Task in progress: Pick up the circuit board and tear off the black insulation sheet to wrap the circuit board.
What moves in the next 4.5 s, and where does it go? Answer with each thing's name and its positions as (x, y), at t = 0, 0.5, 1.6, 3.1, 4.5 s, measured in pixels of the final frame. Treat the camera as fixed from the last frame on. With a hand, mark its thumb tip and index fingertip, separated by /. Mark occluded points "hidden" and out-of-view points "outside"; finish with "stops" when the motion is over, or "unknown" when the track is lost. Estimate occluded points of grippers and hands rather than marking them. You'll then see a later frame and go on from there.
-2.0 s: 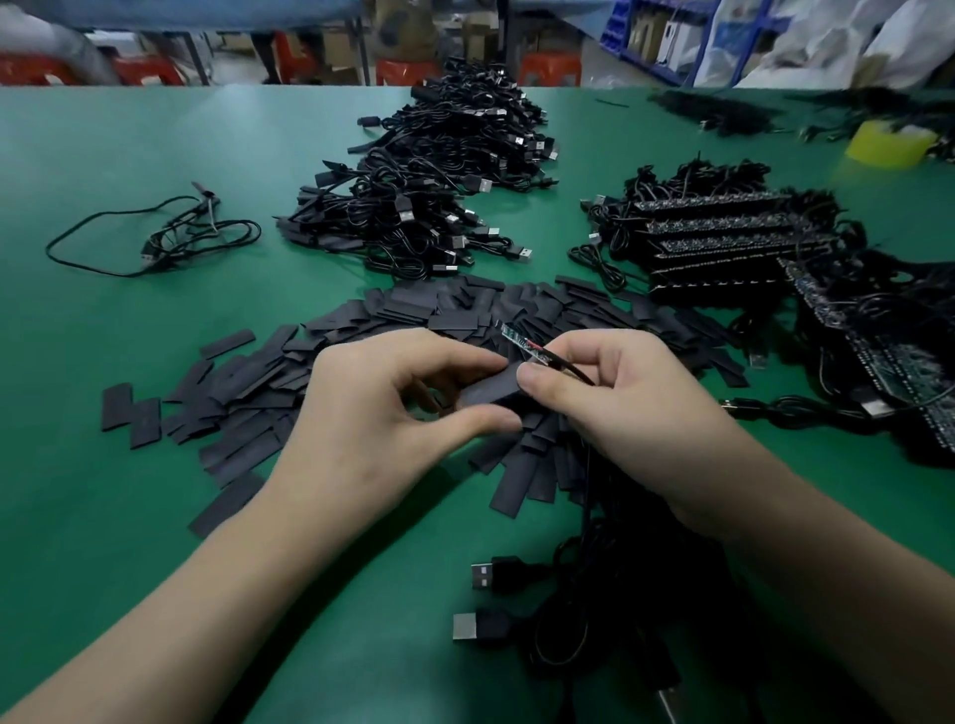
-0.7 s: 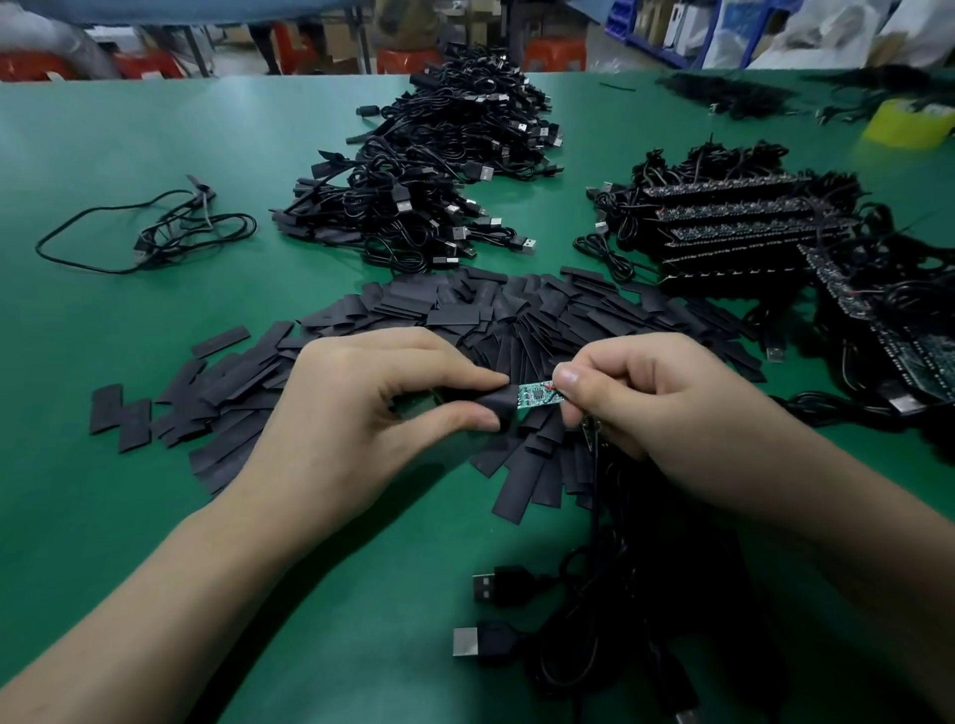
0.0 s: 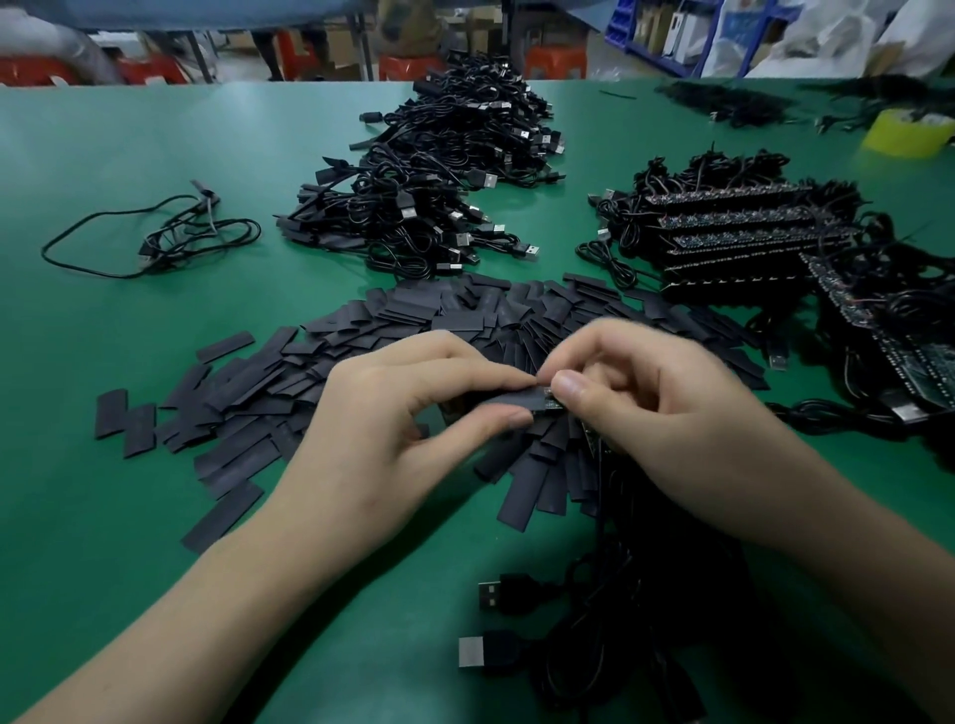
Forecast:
small green circuit board with USB cable: (543, 400) (537, 386) (531, 385) (536, 368) (518, 375)
black insulation sleeve: (506, 402) (497, 386) (496, 382) (512, 356) (506, 361)
left hand: (521, 407)/(524, 374) (513, 394)/(526, 358) (514, 389)/(522, 350) (499, 370)/(488, 344) (521, 393)/(504, 332)
right hand: (551, 372)/(550, 395) (556, 380)/(557, 380) (547, 390)/(557, 389) (556, 376)/(541, 361) (547, 395)/(530, 380)

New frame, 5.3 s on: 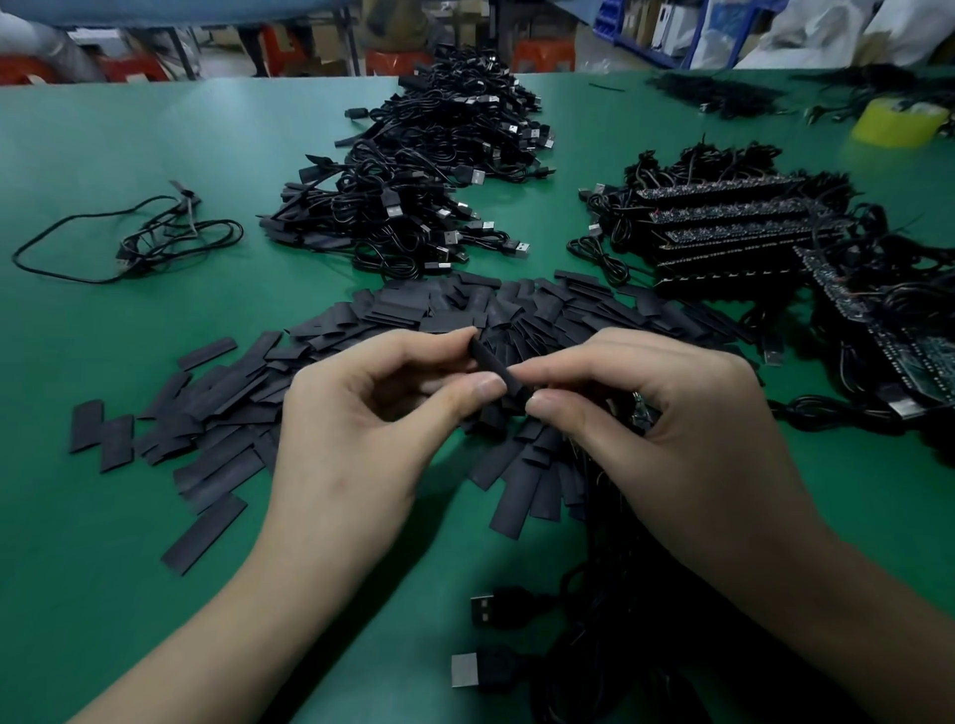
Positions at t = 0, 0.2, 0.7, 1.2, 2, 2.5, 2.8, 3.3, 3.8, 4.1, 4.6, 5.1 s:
small green circuit board with USB cable: (509, 381) (508, 380) (510, 385) (520, 405) (516, 387) (517, 385) (527, 370) (480, 356) (445, 219) (413, 44) hidden hidden
black insulation sleeve: (495, 367) (495, 365) (495, 369) (508, 390) (498, 373) (503, 370) (508, 365) (465, 349) (431, 218) (400, 41) hidden hidden
green circuit board panel with USB cables: (643, 413) (643, 413) (643, 413) (643, 413) (643, 413) (643, 413) (643, 413) (643, 413) (643, 413) (643, 413) (643, 413) (605, 424)
left hand: (502, 394)/(487, 346) (491, 390)/(484, 340) (475, 361)/(467, 332) (495, 382)/(494, 353) (473, 368)/(474, 351) (488, 375)/(489, 349) (475, 365)/(469, 359) (431, 342)/(439, 331) (403, 316)/(406, 291) (498, 385)/(507, 360) (501, 386)/(516, 371) (525, 418)/(534, 407)
right hand: (537, 398)/(517, 376) (535, 398)/(521, 377) (539, 391)/(523, 373) (543, 400)/(527, 386) (537, 408)/(522, 385) (536, 402)/(533, 405) (548, 380)/(538, 375) (644, 368)/(612, 391) (600, 298)/(615, 354) (432, 52)/(445, 71) (363, 90)/(371, 85) (577, 435)/(564, 409)

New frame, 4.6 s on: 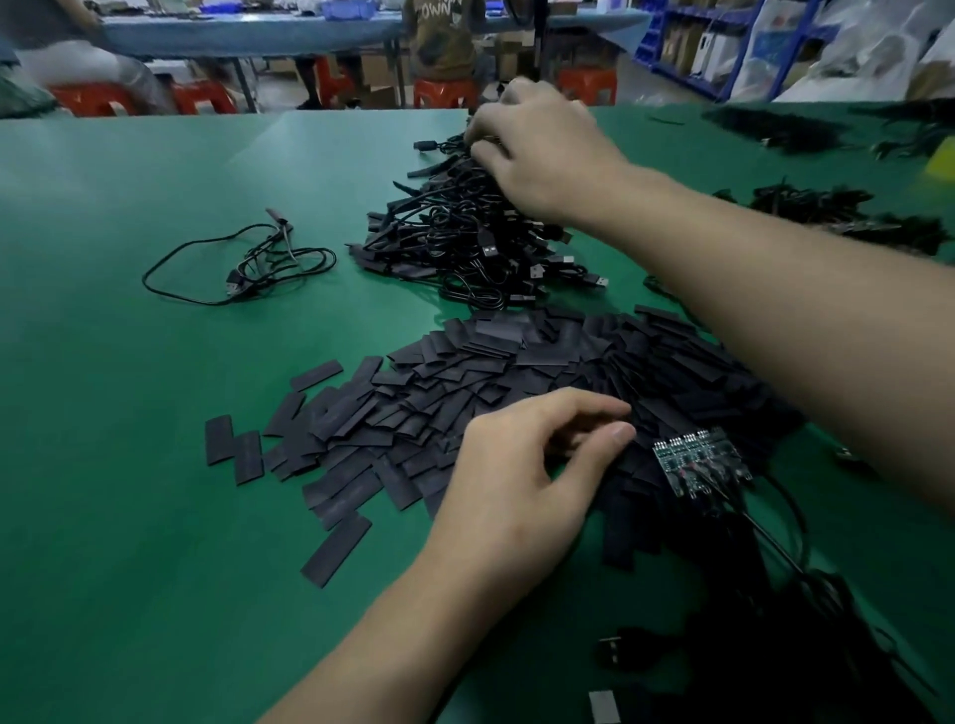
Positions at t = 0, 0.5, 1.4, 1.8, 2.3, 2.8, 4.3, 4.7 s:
small green circuit board with USB cable: (668, 467) (681, 472) (658, 466) (644, 436) (771, 317) (683, 369) (673, 425) (671, 454)
black insulation sleeve: hidden hidden hidden hidden (610, 497) (605, 487) (615, 421) (628, 456)
small green circuit board with USB cable: (686, 464) (702, 467) (683, 460) (702, 450) (703, 457) (704, 465) hidden hidden
green circuit board panel with USB cables: (710, 460) (731, 469) (729, 446) (740, 438) (719, 477) stops
left hand: (620, 425)/(632, 411) (640, 457)/(647, 446) (656, 461)/(663, 468) (648, 425)/(648, 423) (648, 452)/(610, 457) (611, 488)/(586, 475) (623, 437)/(617, 399) (632, 468)/(631, 426)
right hand: (475, 141)/(477, 134) (694, 477)/(671, 448) (682, 456)/(667, 439) (686, 445)/(685, 434) (777, 356)/(760, 403) (704, 384)/(701, 423) (701, 408)/(700, 489) (682, 431)/(689, 504)

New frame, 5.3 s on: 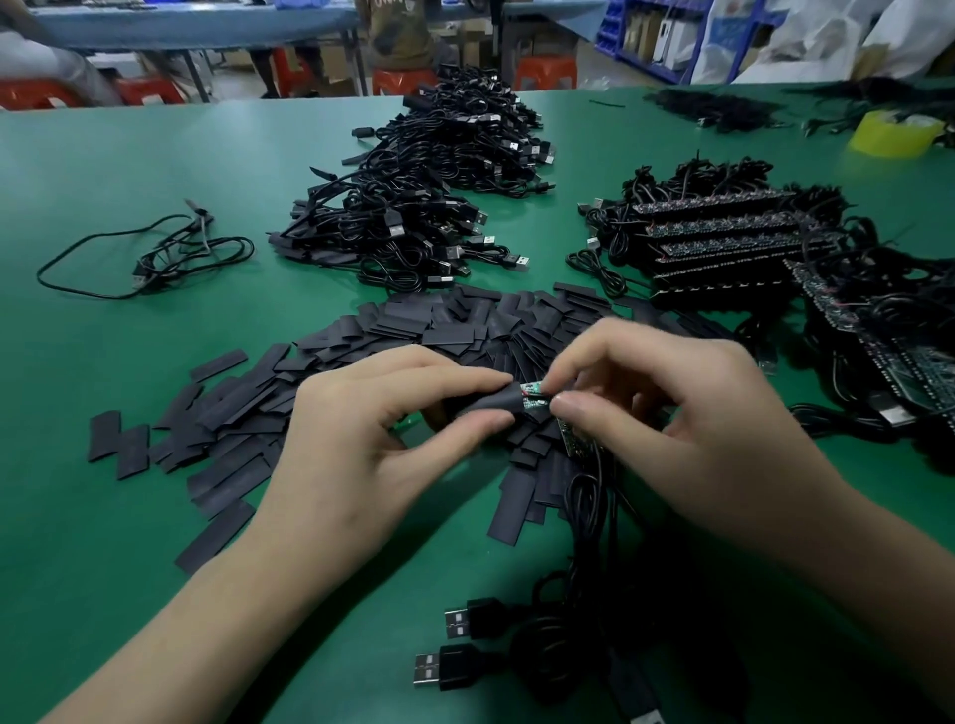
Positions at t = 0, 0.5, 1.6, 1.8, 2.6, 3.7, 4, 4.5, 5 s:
small green circuit board with USB cable: (531, 397) (529, 403) (530, 395) (529, 400) (528, 388) (516, 405) (519, 409) stops
black insulation sleeve: (491, 403) (494, 410) (497, 395) (497, 403) (510, 378) (503, 393) stops
left hand: (502, 414)/(505, 377) (513, 413)/(516, 373) (507, 407)/(508, 365) (503, 406)/(513, 369) (437, 343)/(446, 375) (470, 364)/(480, 362) (494, 386)/(491, 348) (500, 393)/(491, 353) (496, 391)/(489, 361)
right hand: (551, 399)/(549, 398) (556, 396)/(547, 394) (548, 406)/(539, 386) (544, 411)/(538, 407) (564, 399)/(562, 384) (541, 422)/(532, 396) (537, 420)/(539, 397) (538, 422)/(540, 406) (540, 414)/(531, 403)

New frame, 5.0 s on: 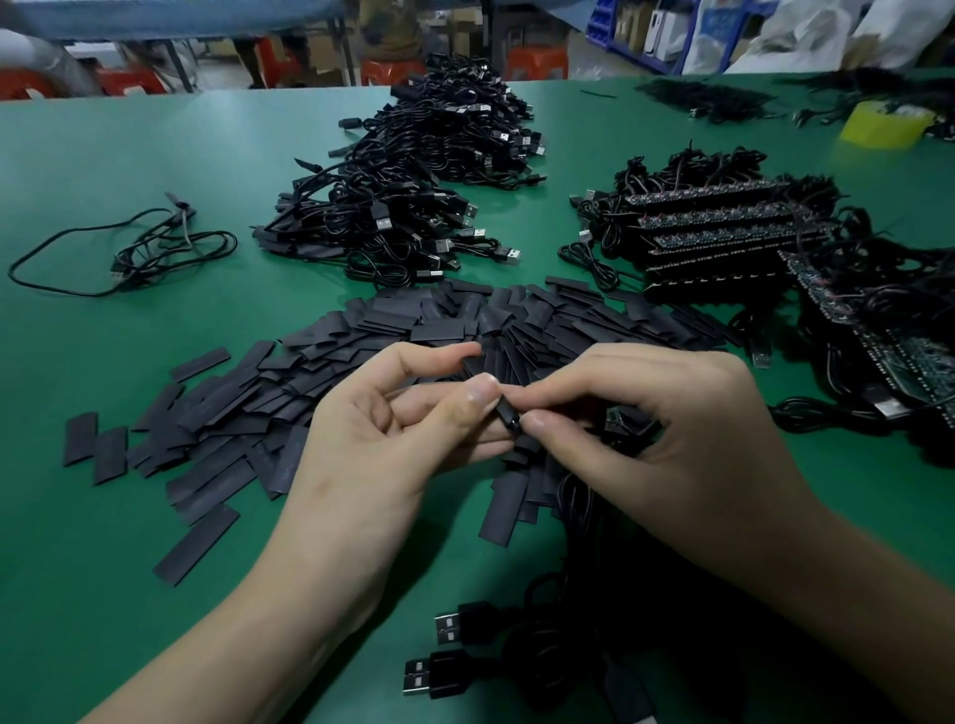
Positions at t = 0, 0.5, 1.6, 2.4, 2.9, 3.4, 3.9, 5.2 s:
small green circuit board with USB cable: (507, 415) (511, 420) (509, 421) (495, 380) (421, 137) (342, 161) (289, 178) (289, 178)
black insulation sleeve: (495, 399) (501, 407) (496, 408) (475, 371) (398, 129) (327, 157) (279, 177) (279, 177)
small green circuit board with USB cable: hidden hidden hidden hidden (556, 426) (556, 426) (556, 426) (510, 402)
green circuit board panel with USB cables: (621, 425) (621, 425) (621, 425) (621, 425) (621, 425) (621, 425) (621, 425) (553, 381)
left hand: (485, 390)/(478, 358) (491, 396)/(481, 369) (493, 397)/(486, 377) (460, 366)/(438, 341) (420, 340)/(423, 317) (479, 381)/(481, 367) (481, 391)/(488, 389) (514, 422)/(518, 420)
right hand: (532, 411)/(522, 401) (541, 412)/(531, 413) (553, 414)/(553, 422) (528, 420)/(523, 379) (517, 183)/(510, 184) (365, 140)/(361, 133) (491, 332)/(494, 336) (531, 404)/(525, 402)

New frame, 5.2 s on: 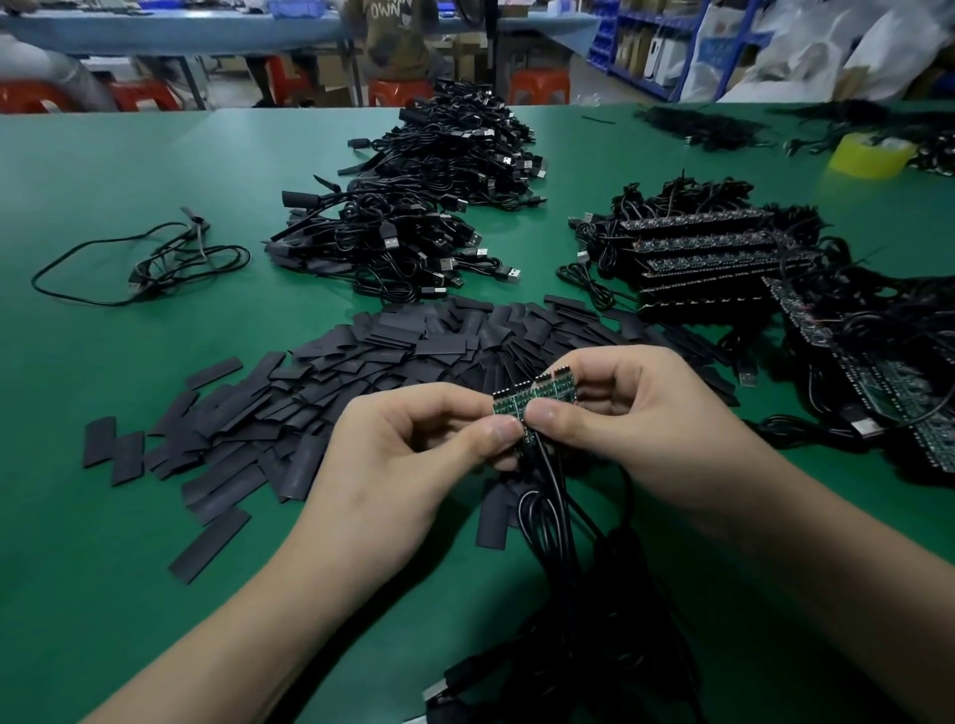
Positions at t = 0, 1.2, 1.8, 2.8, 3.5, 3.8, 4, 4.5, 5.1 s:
small green circuit board with USB cable: (509, 413) (495, 389) (453, 357) (514, 384) (549, 355) (545, 372) (531, 396) (532, 432) (535, 446)
black insulation sleeve: hidden hidden hidden (480, 449) (503, 432) (466, 386) (469, 392) (483, 427) (488, 439)
green circuit board panel with USB cables: (549, 396) (635, 385) (615, 336) (549, 385) stops
left hand: (512, 432)/(516, 430) (503, 407)/(489, 416) (473, 370)/(463, 376) (503, 440)/(478, 435) (523, 450)/(520, 397) (473, 399)/(471, 363) (476, 402)/(477, 368) (499, 444)/(497, 401) (499, 448)/(507, 411)
right hand: (528, 416)/(522, 415) (630, 419)/(619, 384) (595, 356)/(589, 338) (512, 399)/(527, 450) (527, 402)/(535, 423) (556, 376)/(588, 439) (539, 405)/(592, 454) (537, 436)/(591, 481) (538, 451)/(593, 486)

